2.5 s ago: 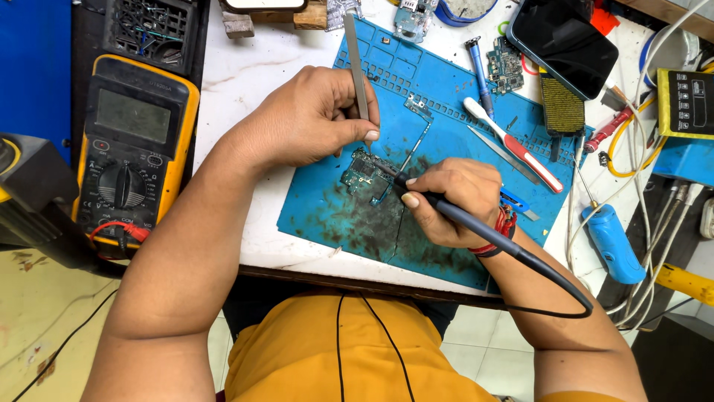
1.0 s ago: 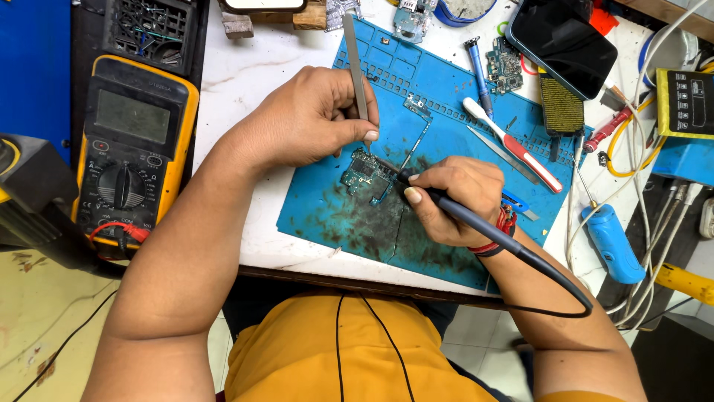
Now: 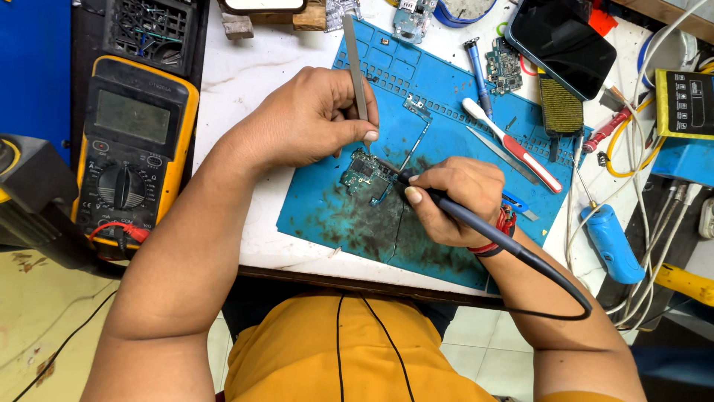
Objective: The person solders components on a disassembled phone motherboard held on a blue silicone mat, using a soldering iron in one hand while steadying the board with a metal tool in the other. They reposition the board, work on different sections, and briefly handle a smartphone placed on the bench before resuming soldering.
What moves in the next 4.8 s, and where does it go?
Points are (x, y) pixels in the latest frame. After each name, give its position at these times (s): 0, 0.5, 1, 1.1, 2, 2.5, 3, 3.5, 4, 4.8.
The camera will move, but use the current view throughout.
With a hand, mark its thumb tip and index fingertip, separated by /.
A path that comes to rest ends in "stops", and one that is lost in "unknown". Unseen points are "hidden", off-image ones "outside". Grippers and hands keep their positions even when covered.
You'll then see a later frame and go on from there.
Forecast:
dark blue soldering iron: (464, 216) (461, 194) (426, 175) (425, 175) (431, 183) (489, 211) (471, 232) (474, 236) (475, 237) (469, 233)
flat metal tweezers: (358, 84) (356, 83) (346, 75) (336, 68) (305, 148) (327, 150) (341, 169) stops
phone motherboard with long thin arm: (369, 176) (369, 176) (372, 170) (371, 168) (383, 179) (392, 181) stops
left hand: (372, 136)/(371, 126) (371, 133)/(370, 125) (366, 117)/(365, 107) (363, 111)/(359, 101) (352, 159)/(344, 155) (368, 159)/(365, 152) (373, 170)/(370, 167) stops
right hand: (409, 186)/(420, 183) (423, 152)/(429, 136) (409, 150)/(405, 124) (404, 146)/(407, 121) (406, 152)/(418, 121) (441, 182)/(442, 166) (425, 200)/(427, 198) (426, 201)/(430, 199) (426, 200)/(430, 199) (422, 199)/(425, 196)

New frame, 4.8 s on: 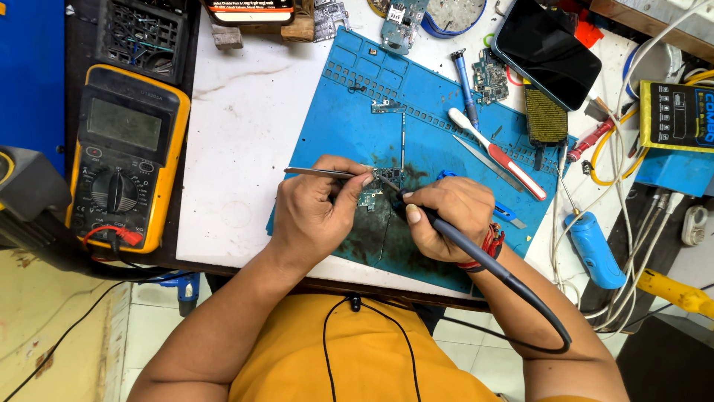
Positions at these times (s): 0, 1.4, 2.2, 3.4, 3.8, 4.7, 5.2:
dark blue soldering iron: (456, 237) (399, 204) (422, 240) (434, 250) stops
flat metal tweezers: (332, 173) (279, 154) (312, 174) (320, 167) stops
left hand: (366, 175)/(361, 173) (326, 152)/(319, 140) (351, 172)/(346, 164) (355, 172)/(351, 173) stops
right hand: (412, 203)/(415, 200) (387, 202)/(378, 164) (398, 202)/(408, 185) (399, 214)/(403, 208) stops

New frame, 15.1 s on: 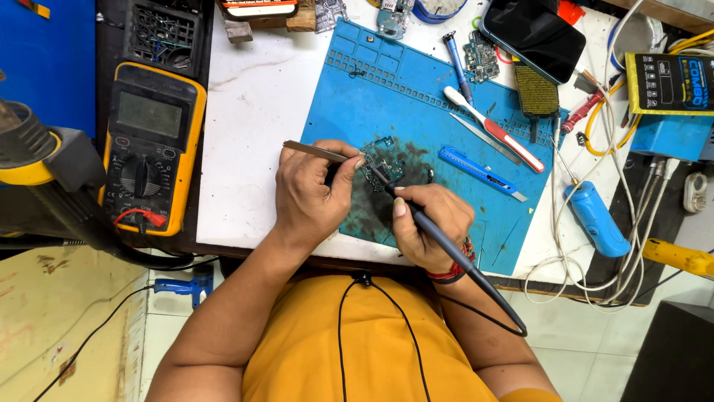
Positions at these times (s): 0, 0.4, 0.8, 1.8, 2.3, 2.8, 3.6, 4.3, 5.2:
dark blue soldering iron: (432, 229) (432, 229) (433, 226) (445, 226) (452, 95) (434, 48) (395, 128) (436, 144) (436, 194)
flat metal tweezers: (326, 154) (326, 154) (325, 154) (224, 249) hidden hidden (200, 208) (247, 210) (327, 91)
round blue tin of paste: (438, 7) (438, 7) (438, 7) (438, 7) (438, 7) (425, 8) (382, 61) (379, 71) (379, 71)
left hand: (362, 158)/(356, 160) (361, 158)/(355, 158) (360, 159)/(354, 159) (314, 203)/(317, 212) outside outside (226, 203)/(233, 163) (270, 198)/(260, 182) (348, 87)/(344, 78)
right hand: (402, 196)/(404, 191) (399, 197)/(401, 192) (400, 195)/(404, 188) (418, 187)/(421, 170) (433, 61)/(448, 36) (444, 21)/(437, 7) (394, 102)/(380, 90) (401, 120)/(419, 109) (412, 164)/(426, 145)

